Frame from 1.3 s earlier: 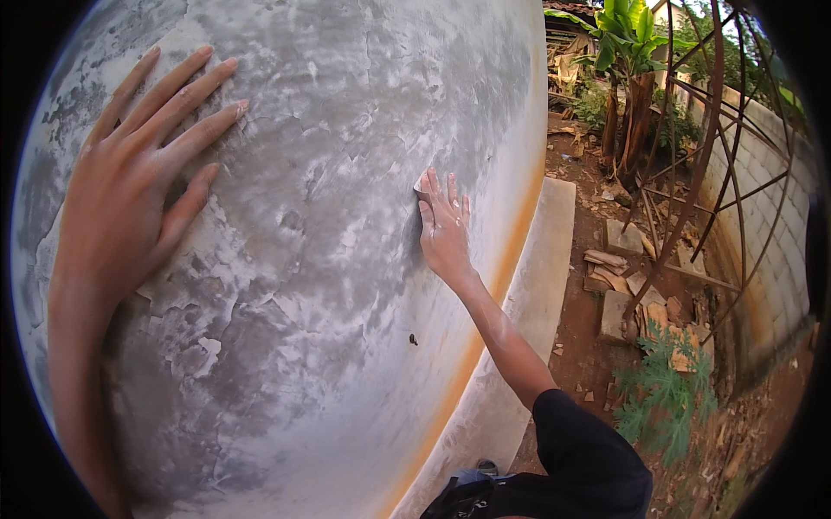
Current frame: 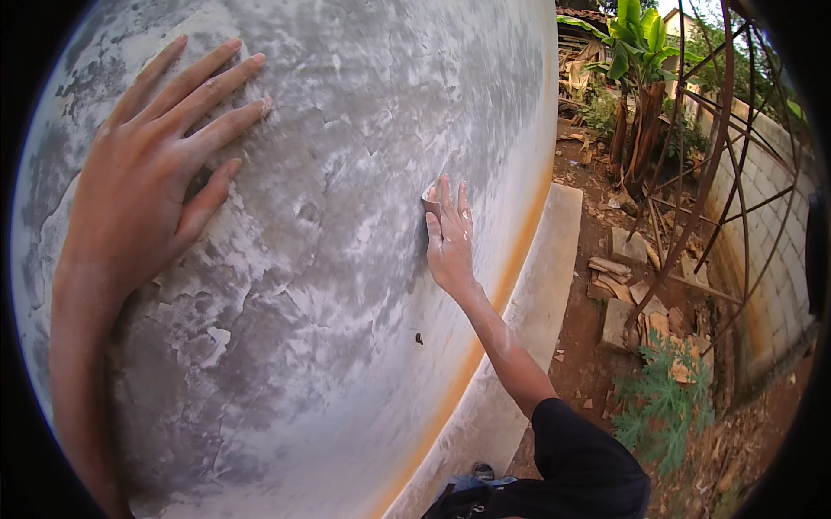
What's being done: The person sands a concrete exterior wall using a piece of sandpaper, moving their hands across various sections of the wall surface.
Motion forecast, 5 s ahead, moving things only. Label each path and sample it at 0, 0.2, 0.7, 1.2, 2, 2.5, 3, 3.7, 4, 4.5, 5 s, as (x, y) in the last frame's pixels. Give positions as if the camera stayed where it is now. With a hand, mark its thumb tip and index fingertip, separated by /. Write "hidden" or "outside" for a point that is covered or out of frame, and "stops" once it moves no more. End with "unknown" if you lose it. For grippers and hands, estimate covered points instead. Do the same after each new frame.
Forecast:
round sandpaper piece: (432, 199) (446, 161) (447, 145) (437, 159) (431, 134) (399, 117) (407, 92) (395, 71) outside (409, 245) (385, 345)
left hand: (203, 152)/(240, 99) (206, 152)/(243, 101) (207, 153)/(245, 100) (205, 153)/(241, 103) (211, 155)/(247, 105) (216, 165)/(251, 116) (207, 160)/(248, 109) (220, 162)/(252, 114) (220, 157)/(253, 111) (215, 153)/(252, 106) (231, 168)/(258, 118)
right hand: (431, 207)/(437, 175) (438, 179)/(442, 149) (438, 164)/(439, 133) (434, 172)/(433, 140) (425, 151)/(429, 116) (409, 119)/(408, 85) (410, 99)/(416, 65) (395, 75)/(402, 37) (403, 5)/outside (387, 292)/(376, 260) (387, 352)/(380, 324)

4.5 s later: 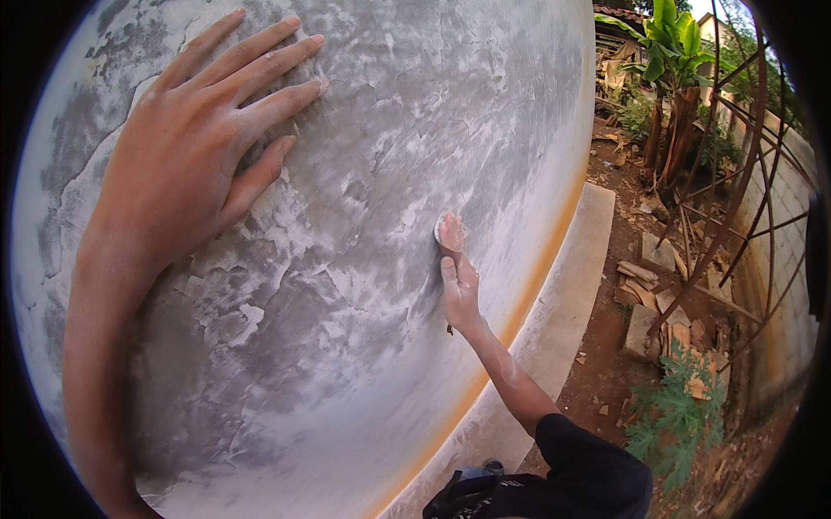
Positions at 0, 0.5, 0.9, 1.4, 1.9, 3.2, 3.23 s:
round sandpaper piece: (448, 234) (415, 334) (390, 335) (343, 311) (302, 318) (363, 188) (357, 184)
left hand: (259, 124)/(299, 79) (275, 139)/(306, 91) (305, 159)/(322, 101) (294, 146)/(324, 100) (291, 110)/(306, 53) (283, 98)/(288, 46) (283, 98)/(288, 47)
right hand: (421, 280)/(413, 246) (415, 341)/(411, 312) (395, 347)/(388, 314) (338, 353)/(317, 317) (310, 339)/(272, 300) (351, 241)/(327, 198) (344, 240)/(320, 195)

